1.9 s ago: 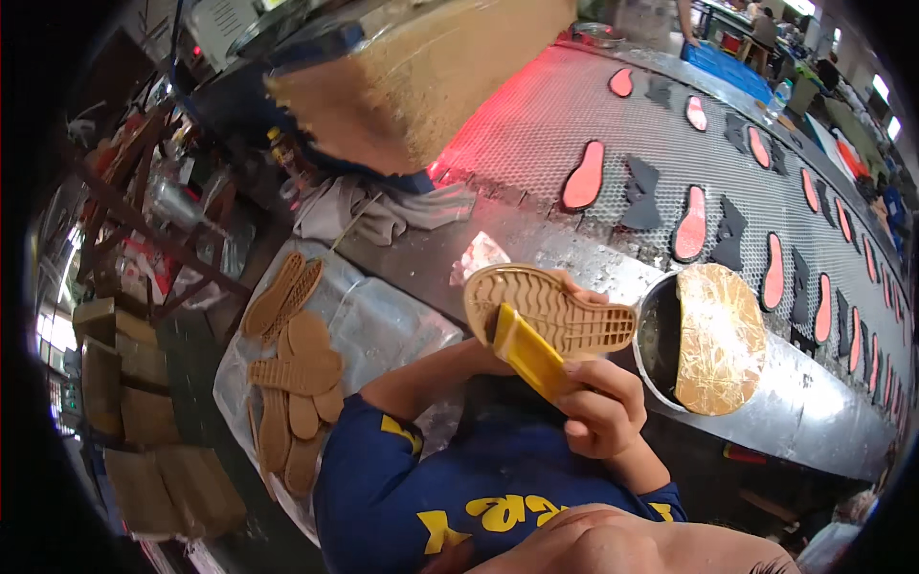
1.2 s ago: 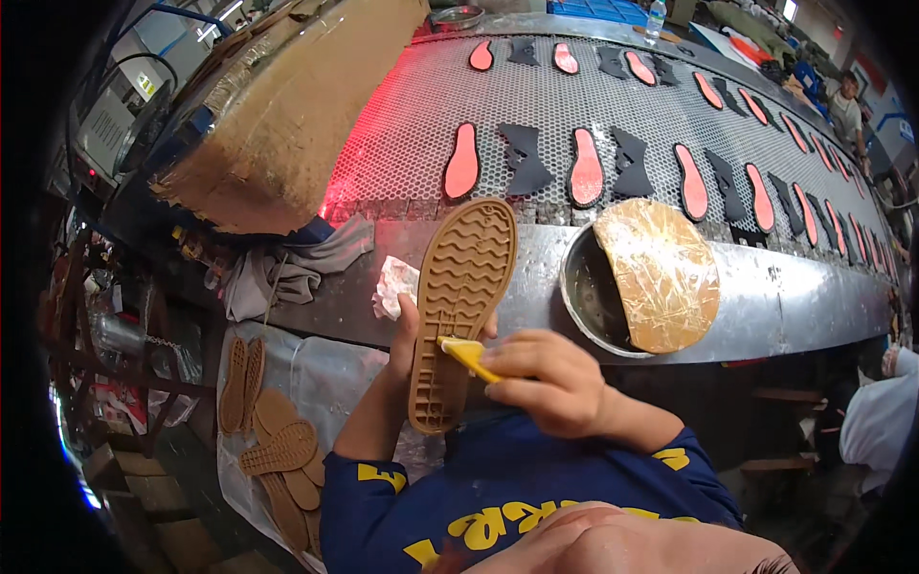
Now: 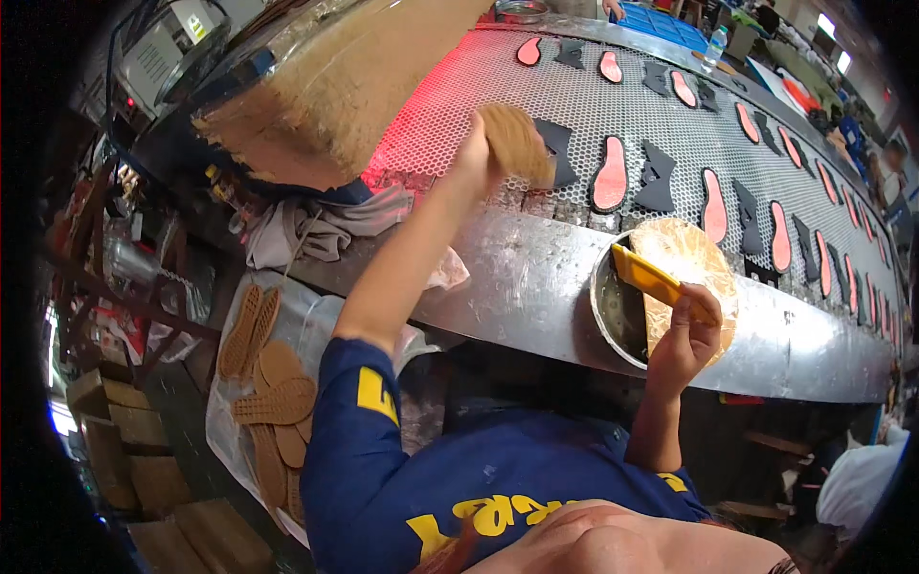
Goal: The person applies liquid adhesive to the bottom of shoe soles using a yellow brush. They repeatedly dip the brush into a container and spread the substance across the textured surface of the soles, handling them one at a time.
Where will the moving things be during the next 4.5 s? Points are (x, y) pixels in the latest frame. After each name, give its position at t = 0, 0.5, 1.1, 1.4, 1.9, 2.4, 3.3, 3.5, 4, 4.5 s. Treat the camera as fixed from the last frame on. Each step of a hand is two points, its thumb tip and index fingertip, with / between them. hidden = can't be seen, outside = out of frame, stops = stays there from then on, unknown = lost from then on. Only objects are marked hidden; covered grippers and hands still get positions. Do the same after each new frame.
yellow brush: (649, 277) (676, 305) (634, 313) (629, 320) (632, 327) (678, 302) (613, 314) (598, 331) (548, 370) (539, 381)
tan rubber shoe sole: (517, 145) (458, 70) (458, 70) (458, 70) (458, 70) (458, 70) (458, 70) (458, 70) hidden hidden
tan rubber shoe sole: (274, 405) (274, 405) (279, 401) (323, 311) (397, 229) (577, 332) (578, 346) (580, 345) (544, 305) (535, 302)
left hand: (464, 109)/(507, 111) (430, 285)/(417, 241) (285, 433)/(257, 379) (321, 325)/(298, 296) (431, 259)/(429, 252) (539, 348)/(572, 378) (542, 370)/(576, 369) (541, 361)/(577, 367) (501, 305)/(560, 329) (497, 295)/(555, 314)
right hand: (675, 300)/(682, 285) (708, 326)/(709, 311) (648, 326)/(652, 316) (634, 331)/(636, 322) (644, 330)/(645, 323) (707, 323)/(699, 311) (629, 353)/(633, 335) (623, 367)/(624, 351) (561, 405)/(574, 383) (580, 393)/(581, 382)

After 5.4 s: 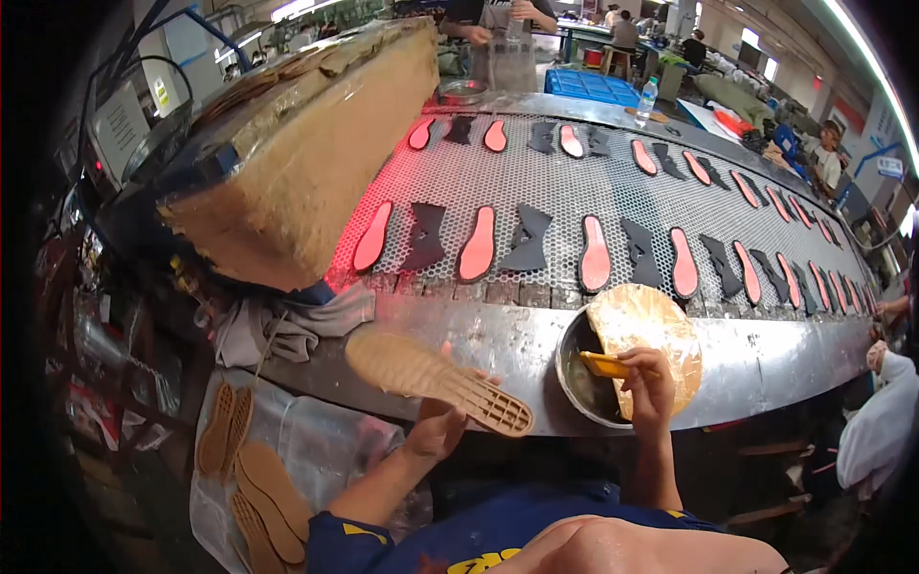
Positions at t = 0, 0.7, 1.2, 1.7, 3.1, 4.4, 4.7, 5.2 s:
yellow brush: (606, 364) (606, 382) (540, 383) (453, 465) (499, 348) (648, 375) (623, 375) (622, 372)
tan rubber shoe sole: (435, 380) (414, 402) (413, 435) (411, 426) (433, 408) (440, 164) stops
left hand: (459, 409)/(466, 362) (461, 412)/(429, 348) (467, 437)/(464, 377) (440, 420)/(434, 369) (405, 376)/(475, 368) (379, 357)/(353, 315) (225, 467)/(208, 469) (212, 463)/(201, 461)
right hand: (626, 369)/(624, 367) (635, 385)/(629, 383) (572, 450)/(568, 406) (483, 536)/(492, 495) (523, 397)/(515, 386) (666, 387)/(670, 378) (636, 386)/(641, 377) (641, 382)/(643, 375)

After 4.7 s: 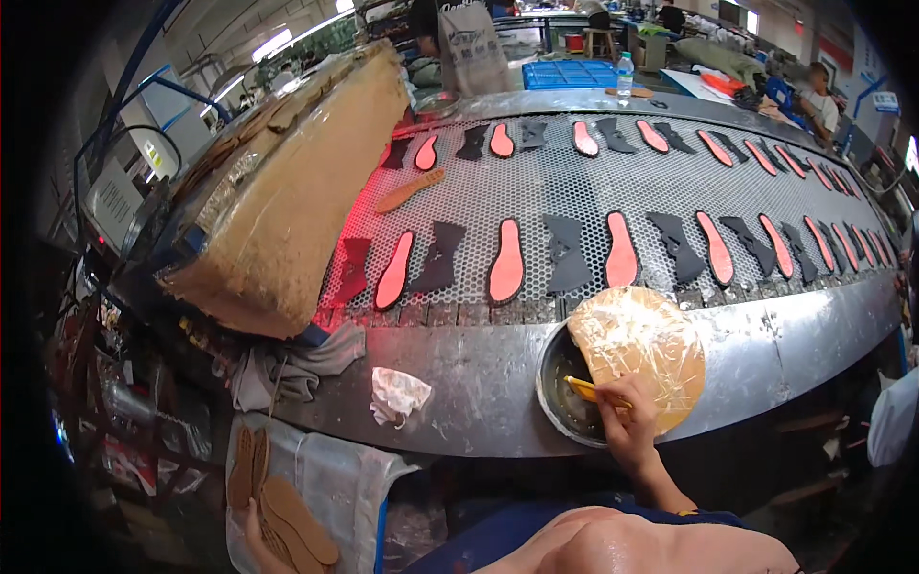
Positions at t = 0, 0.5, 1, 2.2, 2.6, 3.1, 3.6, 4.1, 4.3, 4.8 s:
yellow brush: (586, 389) (587, 385) (611, 378) (602, 402) (631, 378) (572, 384) (541, 421) (524, 485) (523, 496) (520, 496)
tan rubber shoe sole: hidden hidden (219, 445) (371, 385) (520, 408) (535, 424) (532, 427) (513, 417) (514, 420) (519, 443)
left hand: (251, 495)/(238, 498) (241, 493)/(233, 493) (202, 465)/(203, 460) (347, 379)/(375, 366) (479, 404)/(536, 402) (500, 437)/(546, 408) (488, 425)/(547, 413) (473, 398)/(531, 397) (474, 398)/(531, 397) (489, 405)/(541, 413)
right hand: (603, 399)/(605, 391) (610, 394)/(610, 387) (637, 384)/(634, 374) (628, 400)/(620, 391) (662, 416)/(652, 393) (569, 437)/(579, 404) (566, 459)/(568, 434) (551, 514)/(548, 492) (561, 517)/(554, 501) (558, 475)/(555, 462)

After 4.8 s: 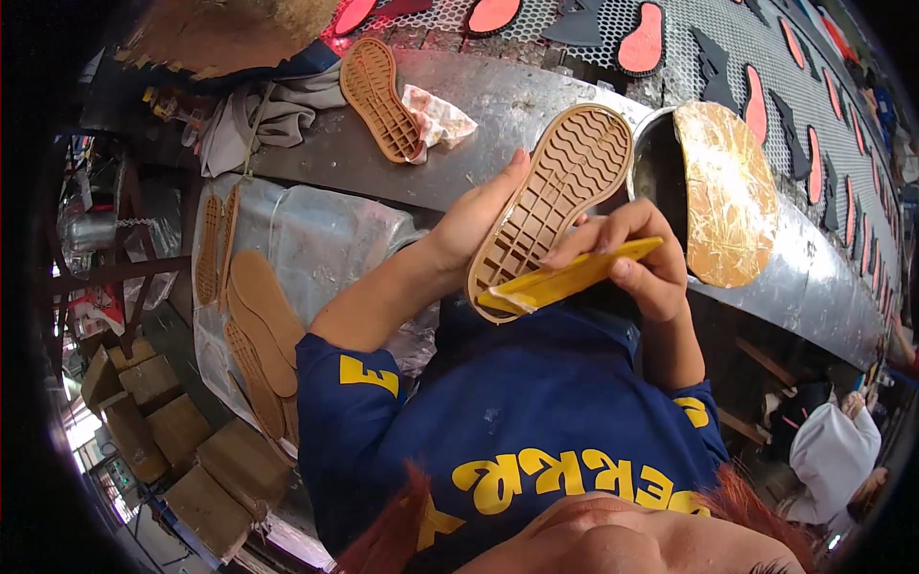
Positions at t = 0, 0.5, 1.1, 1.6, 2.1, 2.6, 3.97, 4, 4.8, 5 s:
yellow brush: (553, 283) (586, 247) (651, 240) (705, 234) (649, 258) (536, 307) (656, 139) (645, 161) (600, 228) (564, 263)
tan rubber shoe sole: (549, 210) (550, 214) (636, 218) (710, 269) (808, 328) (659, 293) (684, 272) (674, 270) (638, 260) (612, 240)
left hand: (520, 148)/(582, 179) (515, 156)/(573, 200) (515, 243)/(457, 93) (565, 284)/(518, 162) (565, 277)/(604, 197) (608, 286)/(600, 175) (472, 132)/(606, 166) (474, 133)/(604, 168) (525, 128)/(617, 162) (528, 134)/(605, 155)
right hand: (614, 264)/(608, 245) (674, 224)/(674, 203) (668, 244)/(672, 231) (728, 319)/(717, 281) (639, 367)/(659, 307) (544, 470)/(561, 396) (658, 229)/(674, 198) (638, 249)/(651, 218) (633, 274)/(641, 263) (623, 263)/(620, 245)

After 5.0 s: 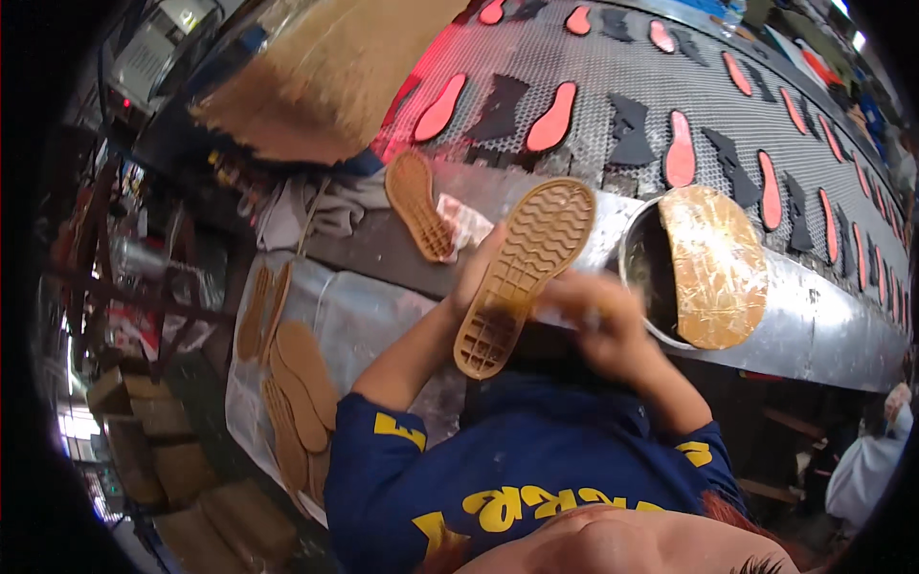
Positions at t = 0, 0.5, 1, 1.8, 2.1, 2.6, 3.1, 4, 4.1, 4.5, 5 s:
yellow brush: (514, 306) (724, 265) (722, 299) (668, 299) (684, 286) (695, 268) (657, 276) (595, 358) (594, 366) (597, 375) (596, 378)
tan rubber shoe sole: (521, 274) (556, 275) (552, 21) stops
tan rubber shoe sole: (418, 205) (418, 205) (418, 205) (431, 206) (443, 191) (640, 288) (648, 317) (594, 288) (588, 286) (590, 289) (590, 337)
left hand: (492, 220)/(556, 229) (515, 216)/(569, 226) (574, 189)/(555, 139) (420, 213)/(398, 202) (402, 212)/(431, 187) (580, 352)/(613, 288) (584, 372)/(617, 295) (541, 262)/(607, 289) (540, 259)/(602, 279) (549, 260)/(608, 280) (584, 295)/(623, 326)
right hand: (565, 306)/(551, 287) (736, 293)/(740, 275) (737, 314)/(740, 303) (675, 302)/(678, 291) (714, 290)/(708, 278) (690, 345)/(710, 300) (652, 333)/(672, 302) (617, 402)/(618, 374) (617, 408)/(616, 378) (646, 385)/(635, 372) (645, 365)/(640, 366)

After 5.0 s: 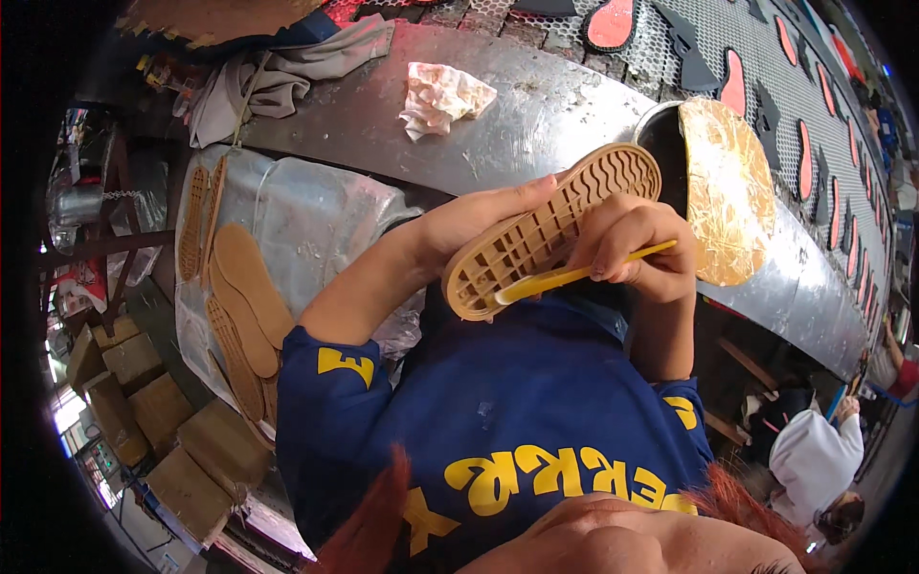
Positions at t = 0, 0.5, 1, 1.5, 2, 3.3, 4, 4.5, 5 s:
yellow brush: (553, 280) (673, 199) (674, 220) (630, 202) (564, 225) (540, 195) (663, 120) (632, 267) (755, 236)
tan rubber shoe sole: (549, 232) (490, 138) (481, 176) (509, 222) (501, 218) (477, 139) (557, 182) (587, 109) outside
left hand: (545, 174)/(589, 216) (531, 216)/(521, 89) (534, 217)/(518, 127) (569, 256)/(597, 180) (567, 232)/(551, 143) (519, 179)/(553, 163) (490, 119)/(596, 144) (550, 38)/(631, 83) (509, 76)/(498, 45)
right hand: (614, 275)/(607, 273) (683, 217)/(685, 208) (709, 235)/(707, 227) (612, 286)/(642, 241) (549, 318)/(586, 268) (547, 260)/(582, 249) (658, 176)/(655, 149) (661, 285)/(675, 278) (762, 269)/(772, 259)

